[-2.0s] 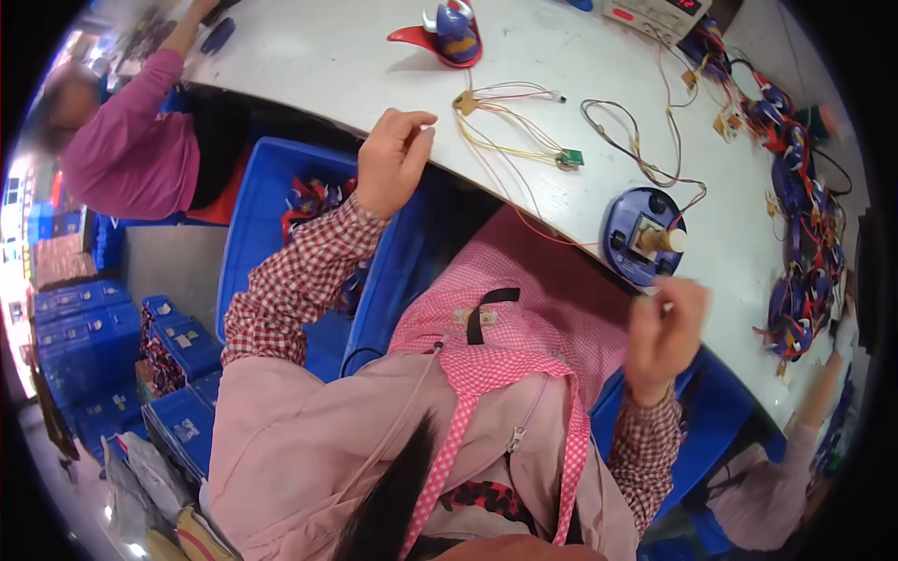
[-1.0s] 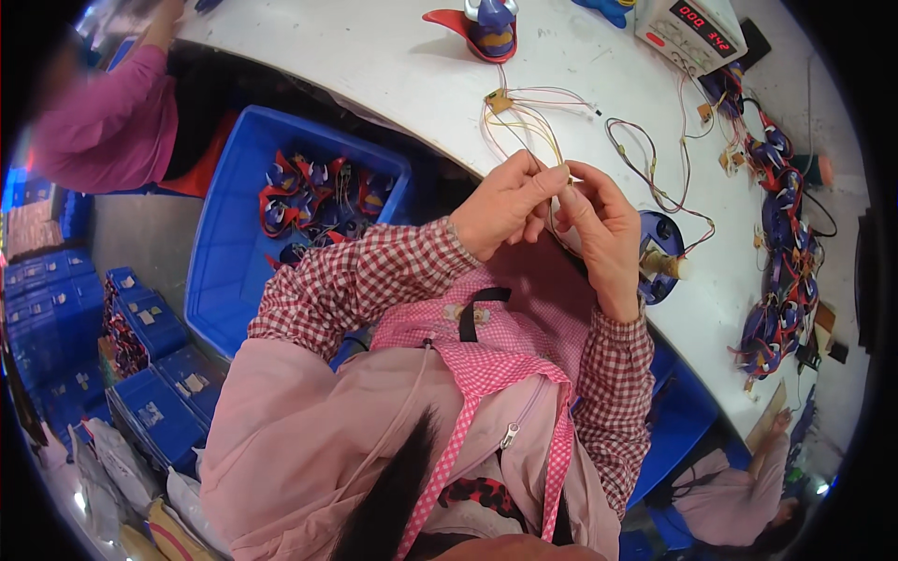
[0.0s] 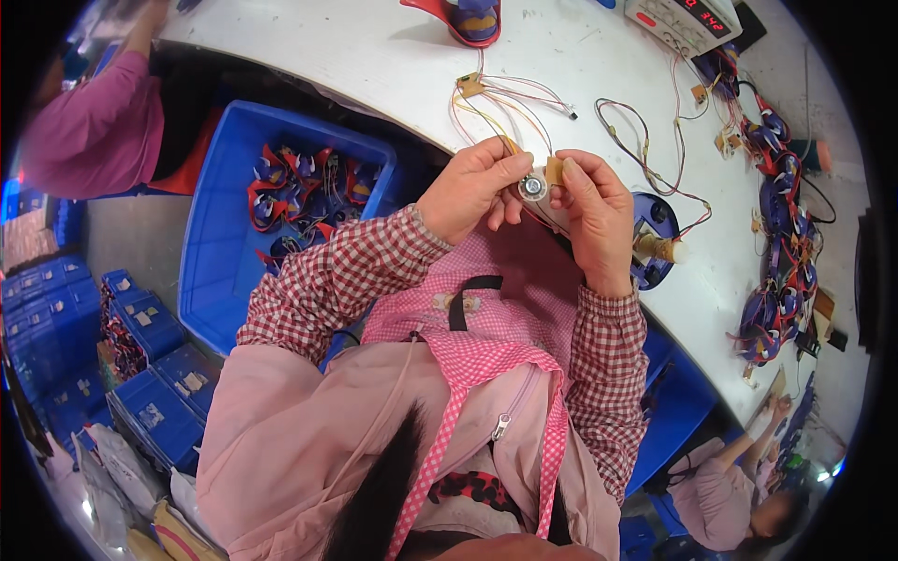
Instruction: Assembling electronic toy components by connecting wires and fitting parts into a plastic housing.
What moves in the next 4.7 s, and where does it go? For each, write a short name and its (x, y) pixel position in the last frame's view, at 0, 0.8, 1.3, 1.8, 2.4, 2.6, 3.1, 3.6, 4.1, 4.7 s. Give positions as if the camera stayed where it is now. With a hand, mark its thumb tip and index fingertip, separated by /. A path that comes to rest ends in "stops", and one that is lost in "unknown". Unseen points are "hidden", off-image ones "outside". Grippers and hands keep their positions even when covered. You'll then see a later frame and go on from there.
small wired circuit board: (556, 170) (568, 174) (561, 173) (563, 173) (559, 172) (556, 171) (546, 167) (543, 171) (532, 177) (528, 182)
small round silver speaker: (532, 185) (542, 181) (536, 183) hidden hidden hidden (527, 174) (506, 193) stops
left hand: (524, 153)/(529, 170) (470, 67)/(461, 51) (479, 69)/(459, 71) (475, 78)/(462, 70) (477, 69)/(464, 61) (470, 75)/(461, 53) (521, 173)/(528, 162) (499, 184)/(509, 172) (505, 175)/(514, 172) (519, 170)/(518, 178)
right hand: (573, 166)/(560, 154) (551, 168)/(560, 159) (540, 169)/(554, 158) (538, 166)/(554, 157) (534, 169)/(547, 156) (534, 170)/(547, 156) (556, 171)/(548, 150) (553, 173)/(549, 153) (539, 190)/(544, 164) (541, 195)/(548, 180)

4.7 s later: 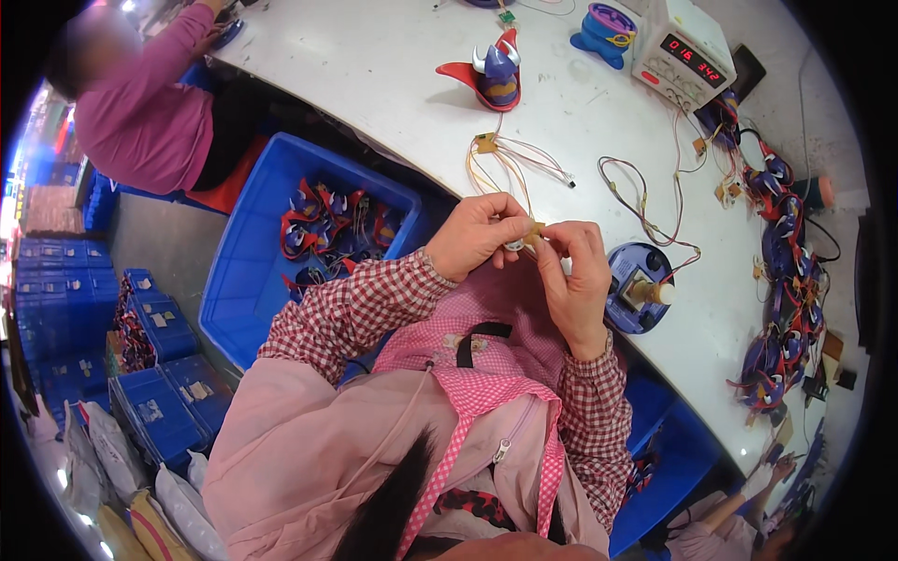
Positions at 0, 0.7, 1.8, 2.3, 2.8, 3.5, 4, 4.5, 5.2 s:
purple horned toy head with red collar: (495, 77) (495, 77) (495, 77) (495, 77) (502, 69) (594, 116) (655, 257) (624, 199) (291, 30)
round purple toy base: (636, 286) (636, 286) (636, 286) (636, 286) (636, 286) (636, 286) (625, 293) (619, 261) (295, 39)
wired test plug with wooden handle: (647, 290) (647, 290) (639, 308) (711, 292) stops
small wired circuit board: (535, 231) (535, 231) (603, 183) (603, 183) (603, 183) (564, 249) hidden hidden hidden
small round silver speaker: (514, 243) (515, 237) (597, 204) (597, 204) (597, 204) hidden hidden hidden hidden
left hand: (527, 220)/(527, 228) (534, 217)/(534, 224) (617, 321)/(647, 244) (572, 258)/(572, 217) (514, 102)/(476, 87) (561, 121)/(567, 94) (634, 281)/(628, 232) (627, 240)/(628, 198) (293, 19)/(298, 16)
right hand: (545, 242)/(551, 228) (546, 243)/(549, 235) (623, 293)/(638, 292) (721, 280)/(719, 281) (498, 163)/(495, 145) (623, 211)/(624, 200) (665, 273)/(676, 267) (651, 218)/(658, 208) (516, 222)/(534, 196)

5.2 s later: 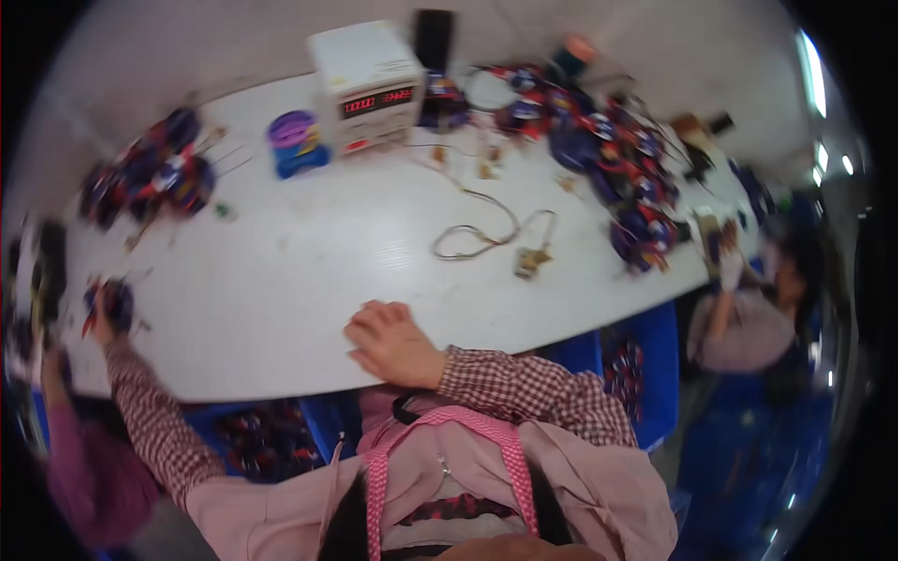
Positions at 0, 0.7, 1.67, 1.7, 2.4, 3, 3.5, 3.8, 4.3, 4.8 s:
purple horned toy head with red collar: (107, 304) (111, 257) stops
round purple toy base: (115, 309) (120, 253) stops
purple horned toy head with red collar: hidden (650, 264) (624, 292) (626, 294) (593, 359) (546, 397) (520, 364) (485, 381) (410, 386) (441, 399)
round purple toy base: hidden (632, 236) (632, 236) (632, 236) (626, 236) (622, 231) (625, 230) (607, 246) (610, 254) (665, 256)
small wired circuit board: hidden hidden hidden hidden hidden hidden hidden hidden (464, 421) (505, 406)
small round silver speaker: hidden hidden hidden hidden (630, 297) (578, 318) (574, 299) (562, 312) (538, 327) (553, 309)
left hand: (100, 291)/(101, 283) (194, 213)/(185, 196) (603, 296)/(632, 273) (603, 304)/(633, 278) (592, 400)/(581, 347) (526, 430)/(544, 376) (515, 390)/(507, 330) (468, 411)/(463, 348) (393, 416)/(368, 346) (429, 419)/(392, 350)
right hand: (362, 350)/(356, 325) (353, 359)/(356, 345) (650, 329)/(645, 328) (656, 318)/(651, 316) (628, 250)/(636, 250) (629, 242)/(626, 255) (627, 252)/(627, 262) (619, 259)/(616, 267) (622, 260)/(616, 269) (673, 273)/(664, 281)

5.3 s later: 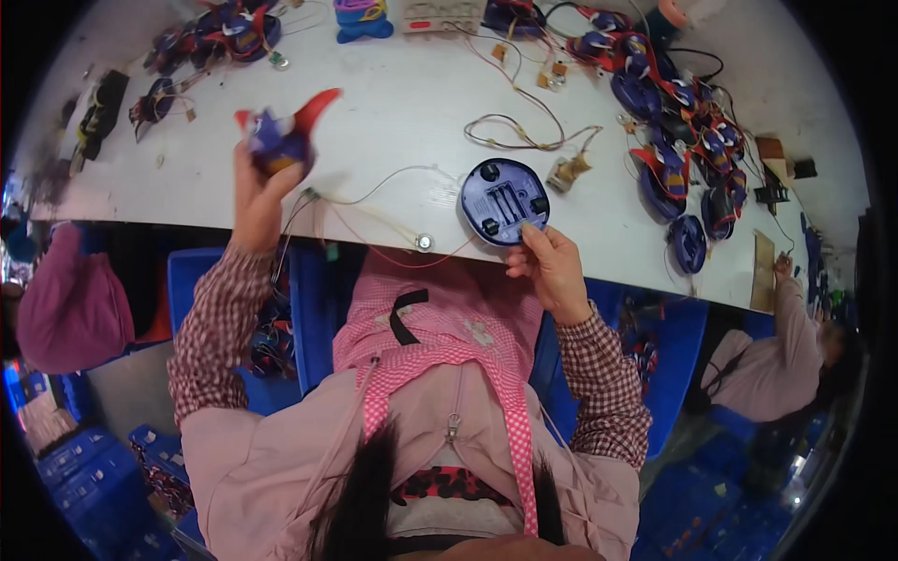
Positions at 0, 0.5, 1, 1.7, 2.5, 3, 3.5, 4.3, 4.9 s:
wired test plug with wooden handle: (568, 171) (568, 171) (568, 171) (568, 171) (568, 171) (568, 171) (568, 171) (568, 171) (501, 171)
purple horned toy head with red collar: (282, 140) (312, 98) (301, 103) stops
round purple toy base: (505, 201) (480, 176) (480, 176) (480, 176) (480, 176) (480, 176) (480, 176) (480, 176) (469, 181)
small round silver speaker: (424, 241) (407, 225) stops
round purple toy base: hidden (690, 312) (690, 312) (648, 302) (759, 362) hidden (718, 53) (581, 96) (581, 96)
left hand: (292, 164)/(271, 127) (308, 117)/(284, 87) (188, 169)/(168, 154) (263, 259)/(256, 234) (421, 314)/(428, 300) (418, 302)/(418, 294) (407, 306)/(406, 299) (447, 166)/(432, 153) (447, 155)/(442, 153)
right hand: (529, 223)/(517, 238) (585, 242)/(598, 238) (618, 320)/(629, 319) (595, 319)/(610, 296) (740, 372)/(767, 354) unknown

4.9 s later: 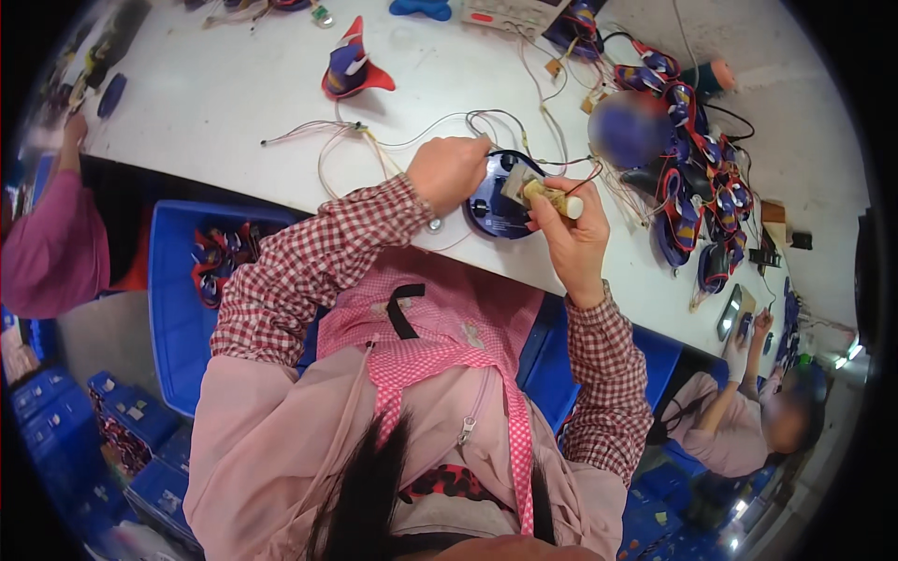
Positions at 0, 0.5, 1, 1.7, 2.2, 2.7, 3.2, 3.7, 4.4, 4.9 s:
wired test plug with wooden handle: (542, 194) (517, 210) (518, 200) stops
small wired circuit board: (316, 212) (316, 212) (316, 212) (316, 212) (316, 212) (364, 220) (374, 224) (358, 231) (372, 227) (385, 223)
left hand: (485, 159)/(479, 156) (488, 160)/(483, 157) (471, 161)/(482, 142) (367, 129)/(370, 116) (292, 192)/(291, 169) (353, 223)/(367, 229) (364, 230)/(377, 236) (346, 234)/(352, 235) (358, 231)/(365, 238) (370, 227)/(376, 237)
right hand: (541, 201)/(546, 186) (506, 211)/(516, 198) (505, 199)/(515, 188) (429, 230)/(437, 200) (426, 219)/(437, 192) (366, 236)/(370, 211) (383, 235)/(386, 211) (439, 238)/(439, 208) (421, 228)/(422, 207) (421, 225)/(423, 206)

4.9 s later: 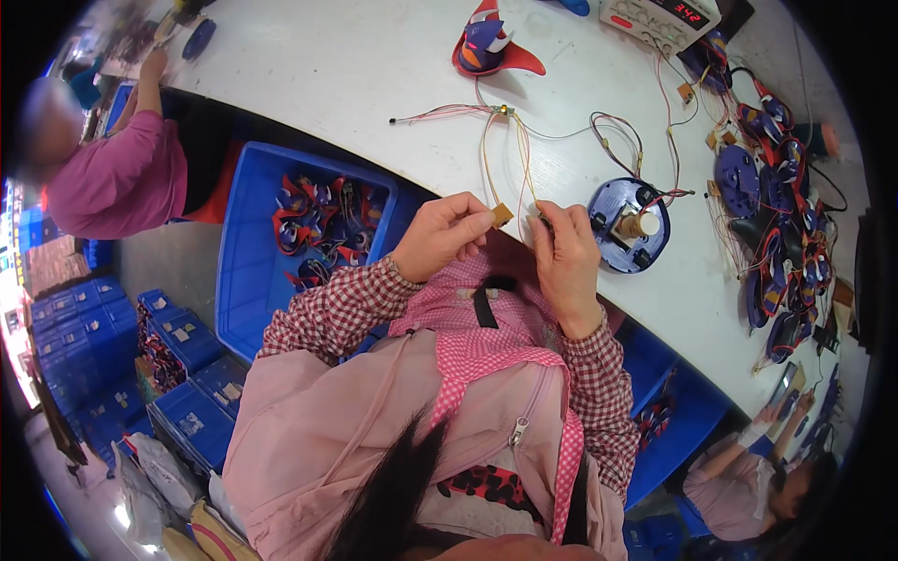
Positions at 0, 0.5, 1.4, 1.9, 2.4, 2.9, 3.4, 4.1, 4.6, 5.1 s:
wired test plug with wooden handle: (636, 224) (636, 224) (636, 224) (636, 224) (633, 242) (701, 266) (708, 270) stops
purple horned toy head with red collar: (485, 43) (485, 43) (485, 43) (485, 43) (485, 43) (485, 43) (500, 40) (622, 188) (614, 188) (254, 42)
round purple toy base: (627, 224) (627, 224) (627, 224) (627, 224) (627, 224) (627, 224) (627, 224) (627, 229) (641, 186) (267, 48)
small wired circuit board: (501, 215) (513, 207) (519, 206) (485, 206) (485, 206) (485, 206) (485, 206) (692, 186) (605, 70) hidden
small round silver speaker: (543, 219) (548, 223) hidden hidden hidden (557, 232) (566, 245) (578, 261) hidden hidden
left hand: (485, 216)/(489, 227) (499, 209)/(504, 222) (501, 208)/(507, 222) (588, 268)/(598, 191) (617, 257)/(631, 177) (566, 178)/(554, 99) (499, 61)/(486, 11) (617, 221)/(630, 176) (603, 233)/(617, 160) (256, 29)/(258, 25)
right hand: (537, 225)/(543, 207) (541, 217)/(558, 194) (528, 223)/(532, 213) (623, 241)/(663, 222) (619, 228)/(631, 222) (700, 257)/(703, 252) (513, 122)/(518, 101) (648, 233)/(659, 226) (642, 213)/(681, 192) (530, 189)/(558, 153)

